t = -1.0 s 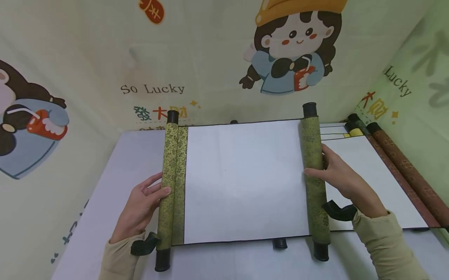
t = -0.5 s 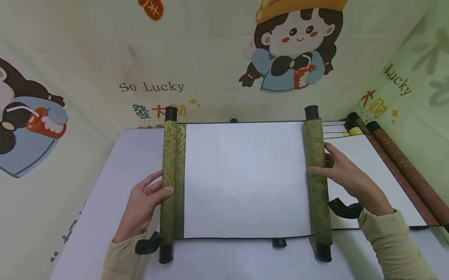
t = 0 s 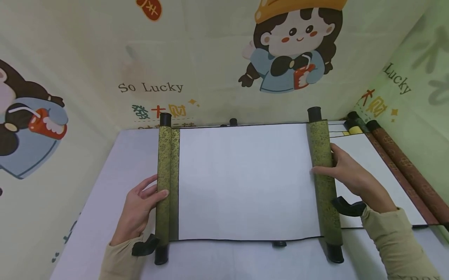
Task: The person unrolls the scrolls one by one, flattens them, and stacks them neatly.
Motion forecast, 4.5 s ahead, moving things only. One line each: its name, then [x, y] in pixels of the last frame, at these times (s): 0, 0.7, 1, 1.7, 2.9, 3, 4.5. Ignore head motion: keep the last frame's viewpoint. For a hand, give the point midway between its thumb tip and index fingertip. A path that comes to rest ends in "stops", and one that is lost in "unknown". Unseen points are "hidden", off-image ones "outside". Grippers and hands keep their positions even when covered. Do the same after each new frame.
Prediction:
green patterned scroll with white paper: [246, 182] [247, 184] [246, 185] [246, 185] [263, 184] [266, 184] [307, 181]
left hand: [161, 184] [161, 184] [155, 186] [150, 188] [165, 183] [168, 182] [215, 175]
right hand: [318, 156] [326, 157] [333, 158] [338, 156] [363, 155] [365, 154] [405, 150]

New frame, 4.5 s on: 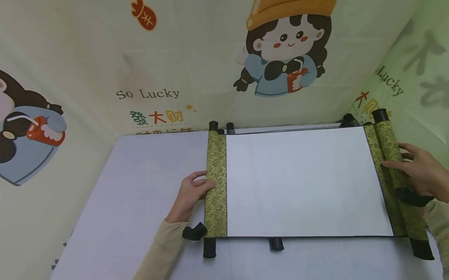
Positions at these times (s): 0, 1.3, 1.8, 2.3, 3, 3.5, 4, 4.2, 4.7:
green patterned scroll with white paper: [302, 183] [307, 190] [306, 191] [305, 191] [303, 192] stops
left hand: [211, 178] [222, 184] [222, 184] [219, 185] [219, 186] [214, 184] [206, 181] [202, 179] unknown
right hand: [398, 150] [387, 157] [386, 162] [382, 163] [370, 166] [368, 165] [365, 162] [361, 158] unknown

